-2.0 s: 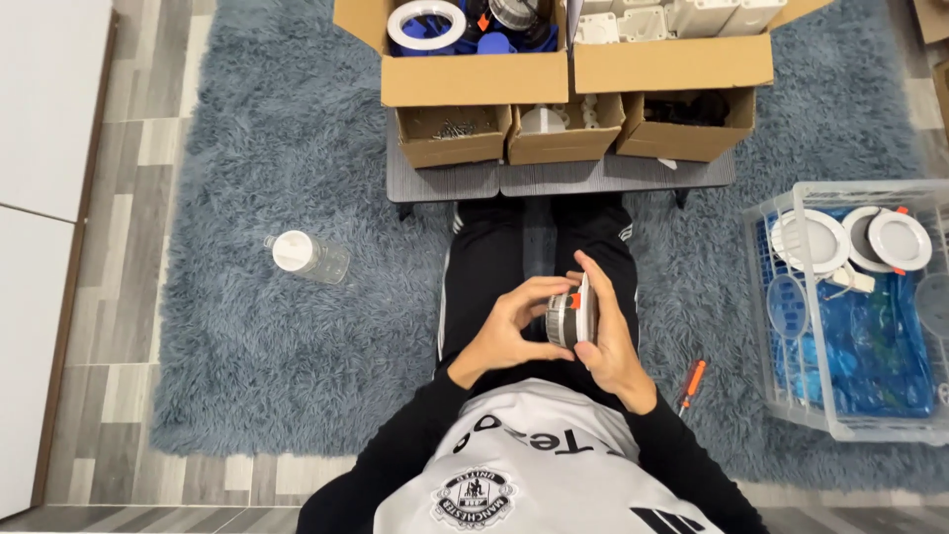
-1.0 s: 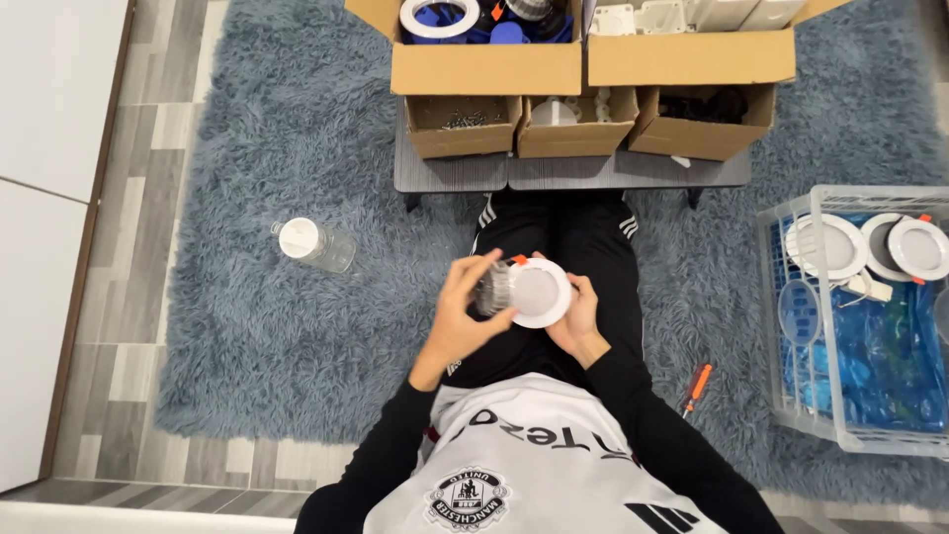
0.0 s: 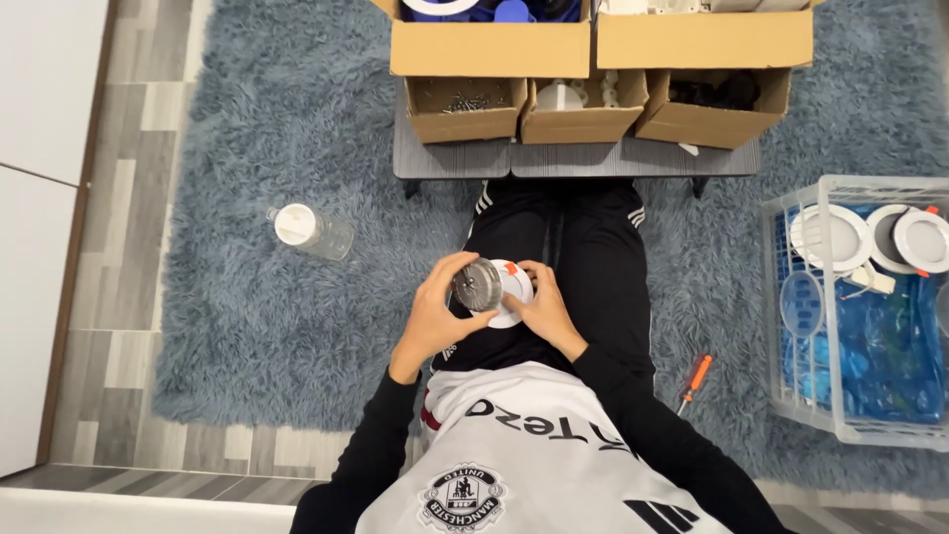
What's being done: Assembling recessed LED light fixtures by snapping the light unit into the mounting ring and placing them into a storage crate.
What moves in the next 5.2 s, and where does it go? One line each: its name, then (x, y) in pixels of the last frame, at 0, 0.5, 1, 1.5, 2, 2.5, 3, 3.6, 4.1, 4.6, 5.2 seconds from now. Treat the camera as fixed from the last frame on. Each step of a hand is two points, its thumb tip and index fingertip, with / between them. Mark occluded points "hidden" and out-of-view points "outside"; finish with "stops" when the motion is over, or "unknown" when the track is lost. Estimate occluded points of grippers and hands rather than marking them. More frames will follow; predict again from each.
grey finned LED light unit: (476, 285) (514, 287) (536, 224) (516, 236) (511, 247) (506, 263) (501, 271) (503, 272) (504, 270) (506, 263) (535, 276)
white downlight ring with diffuser: (507, 294) (503, 284) (503, 284) (510, 260) (509, 266) (503, 276) (503, 275) (505, 273) (507, 272) (519, 266) (549, 275)
left hand: (496, 316)/(477, 254) (518, 320)/(526, 260) (524, 226)/(520, 195) (509, 237)/(504, 217) (504, 249)/(502, 228) (499, 270)/(500, 236) (498, 301)/(506, 259) (506, 298)/(508, 261) (507, 303)/(508, 260) (521, 290)/(512, 239) (553, 312)/(553, 245)
right hand: (503, 295)/(519, 265) (553, 271)/(539, 259) (544, 226)/(551, 209) (524, 239)/(529, 221) (517, 254)/(523, 236) (510, 269)/(516, 251) (504, 277)/(520, 244) (504, 273)/(523, 240) (505, 273)/(524, 241) (540, 257)/(533, 228) (556, 305)/(551, 224)

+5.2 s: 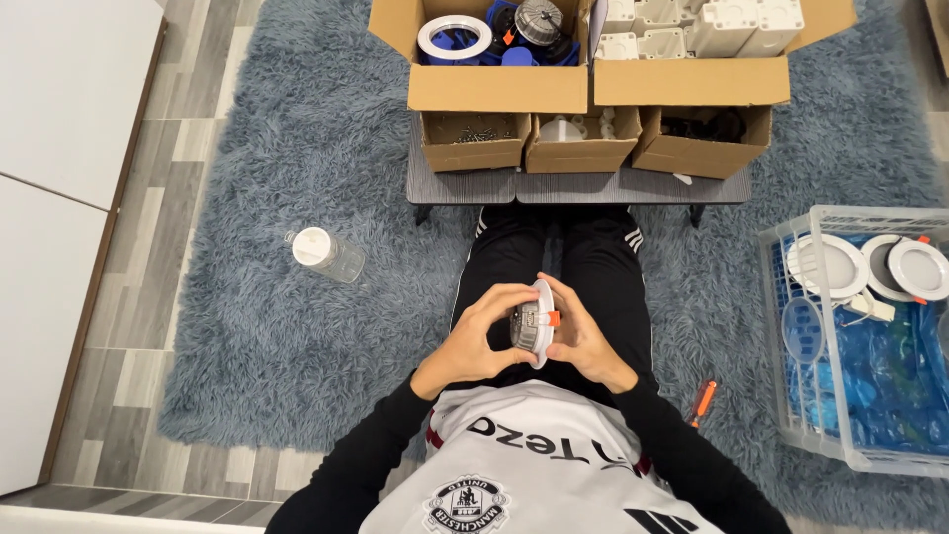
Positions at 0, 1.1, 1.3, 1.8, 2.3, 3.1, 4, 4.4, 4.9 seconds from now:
grey finned LED light unit: (525, 325) (543, 295) (546, 303) hidden hidden hidden hidden (599, 231) hidden
white downlight ring with diffuser: (544, 323) (546, 319) (549, 329) (604, 316) (787, 296) (836, 242) (541, 197) (613, 202) (727, 235)
left hand: (541, 361)/(541, 295) (524, 332)/(530, 289) (528, 338)/(539, 297) (559, 294)/(569, 265) (546, 181)/(541, 185) (531, 197)/(528, 203) (523, 252)/(521, 215) (582, 238)/(588, 211) (604, 263)/(613, 231)
right hand: (546, 354)/(544, 274) (578, 315)/(566, 282) (580, 327)/(565, 299) (635, 320)/(625, 296) (802, 316)/(803, 292) (849, 277)/(847, 257) (575, 247)/(561, 224) (617, 272)/(619, 237) (733, 265)/(728, 261)

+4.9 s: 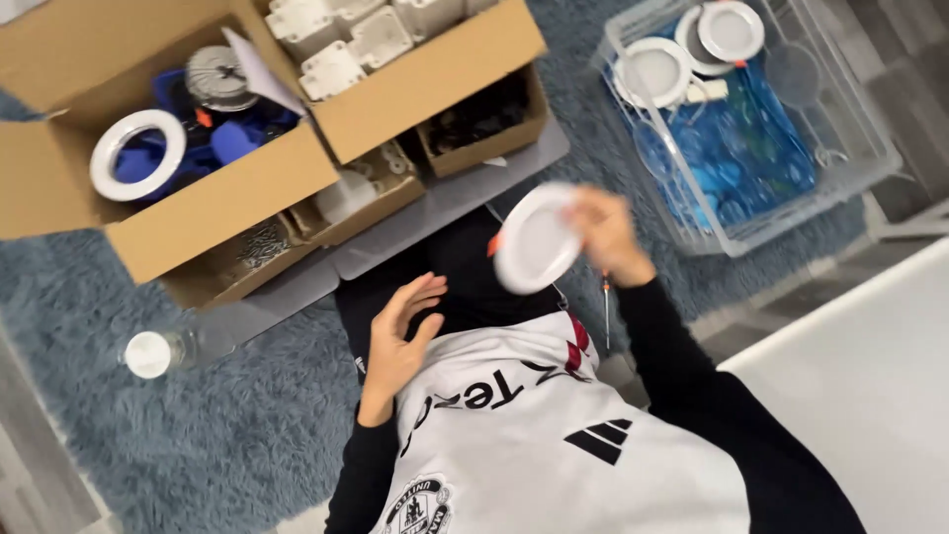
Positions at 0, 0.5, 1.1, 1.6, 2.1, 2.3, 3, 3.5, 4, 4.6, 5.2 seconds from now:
white downlight ring with diffuser: (538, 237) (707, 65) (650, 60) (638, 73) stops
white mounting ring: (138, 154) (138, 154) (138, 154) (138, 154) (138, 154) (138, 154) (138, 154) (138, 154) (139, 135) (43, 188) (344, 280)
left hand: (442, 313)/(432, 272) (453, 317)/(446, 291) (454, 310)/(447, 294) (444, 290)/(441, 287) (406, 270)/(395, 249) (411, 267)/(397, 245) (422, 315)/(427, 291) (198, 161)/(161, 129) (188, 148)/(162, 130) (66, 194)/(7, 163) (321, 284)/(312, 260)
right hand: (567, 213)/(561, 208) (737, 62)/(733, 68) (666, 77)/(666, 64) (596, 153)/(596, 154) (435, 278)/(424, 256) (435, 275)/(424, 248) (434, 275)/(421, 251) (431, 278)/(421, 255) (431, 279)/(422, 256) (390, 240)/(369, 224) (296, 208)/(339, 198)

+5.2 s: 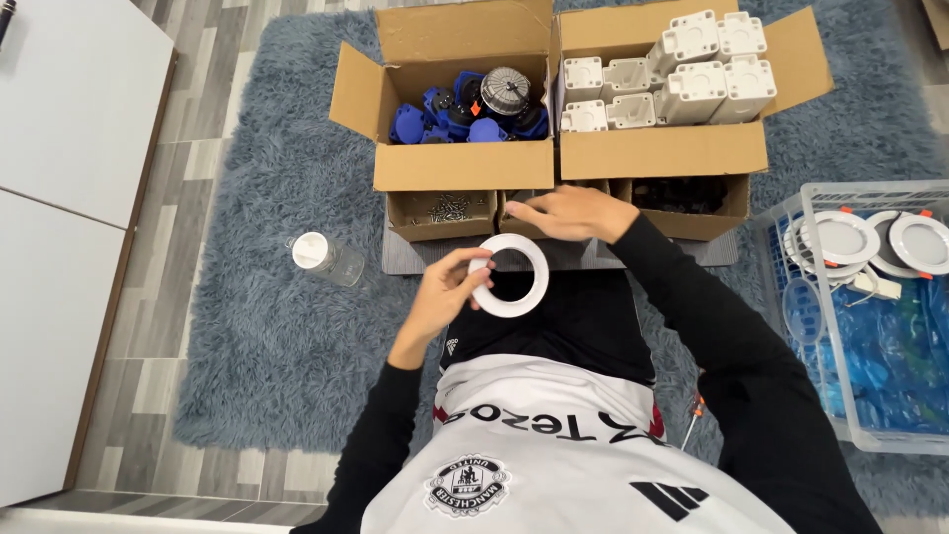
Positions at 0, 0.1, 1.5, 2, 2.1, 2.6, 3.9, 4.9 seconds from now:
white mounting ring: (509, 274) (517, 270) (535, 179) (539, 185) (538, 187) (539, 180) (539, 181) (538, 199)
white diffuser disc: hidden hidden (575, 163) (545, 177) (546, 179) (544, 184) (542, 184) hidden
grey finned LED light unit: (506, 90) (506, 90) (506, 90) (506, 90) (506, 90) (506, 90) (510, 104) (533, 148)
left hand: (485, 269)/(489, 248) (494, 271)/(497, 250) (549, 221)/(506, 166) (557, 224)/(511, 170) (557, 223)/(511, 170) (554, 225)/(509, 172) (516, 123)/(505, 81) (534, 192)/(530, 116)
right hand: (510, 205)/(526, 218) (505, 200)/(524, 218) (599, 172)/(603, 141) (568, 179)/(568, 153) (566, 178)/(567, 156) (558, 186)/(554, 165) (557, 203)/(558, 171) (601, 169)/(590, 136)

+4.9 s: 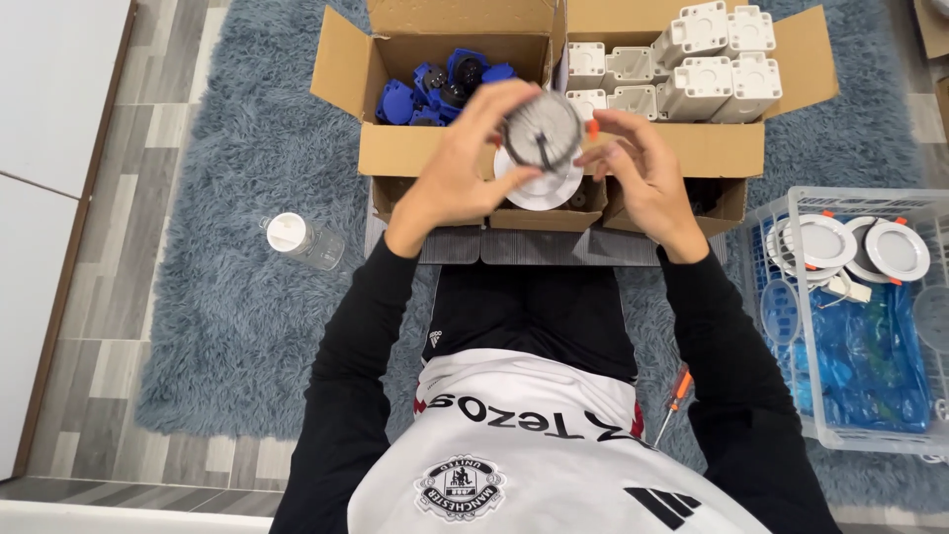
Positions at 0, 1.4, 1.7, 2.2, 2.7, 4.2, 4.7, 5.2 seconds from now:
white mounting ring: (540, 181) (544, 170) (542, 170) (543, 170) (551, 167) (595, 259) (606, 269) (598, 271)
grey finned LED light unit: (543, 131) (547, 163) (546, 163) (545, 163) (545, 167) (569, 260) (584, 277) (578, 278)
left hand: (535, 173)/(536, 89) (536, 173)/(535, 137) (535, 176)/(533, 138) (532, 178)/(545, 127) (539, 197)/(552, 153) (573, 300)/(579, 223) (594, 319)/(593, 233) (591, 324)/(586, 241)
right hand: (607, 149)/(597, 112) (565, 160)/(568, 143) (563, 162)/(566, 144) (561, 160)/(565, 142) (560, 162)/(567, 145) (568, 323)/(611, 177) (592, 340)/(620, 202) (591, 328)/(616, 204)

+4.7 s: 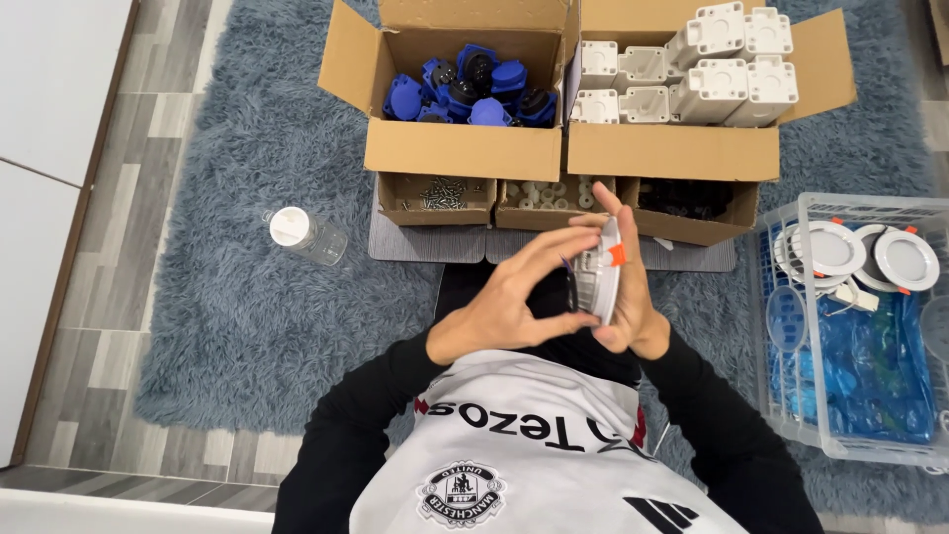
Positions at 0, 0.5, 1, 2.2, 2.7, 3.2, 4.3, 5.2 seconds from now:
white mounting ring: (609, 271) (602, 274) (601, 280) (576, 282) (563, 292) stops
grey finned LED light unit: (587, 279) (581, 281) (579, 285) hidden (561, 265) hidden hidden hidden
left hand: (596, 322)/(597, 235) (593, 326)/(590, 243) (592, 323)/(589, 246) (541, 315)/(554, 241) (539, 292)/(552, 255) (535, 287)/(549, 253) (538, 293)/(548, 253) (541, 297)/(551, 256)
right hand: (593, 343)/(625, 204) (593, 331)/(621, 206) (599, 319)/(610, 211) (597, 274)/(591, 250) (587, 297)/(582, 269) stops

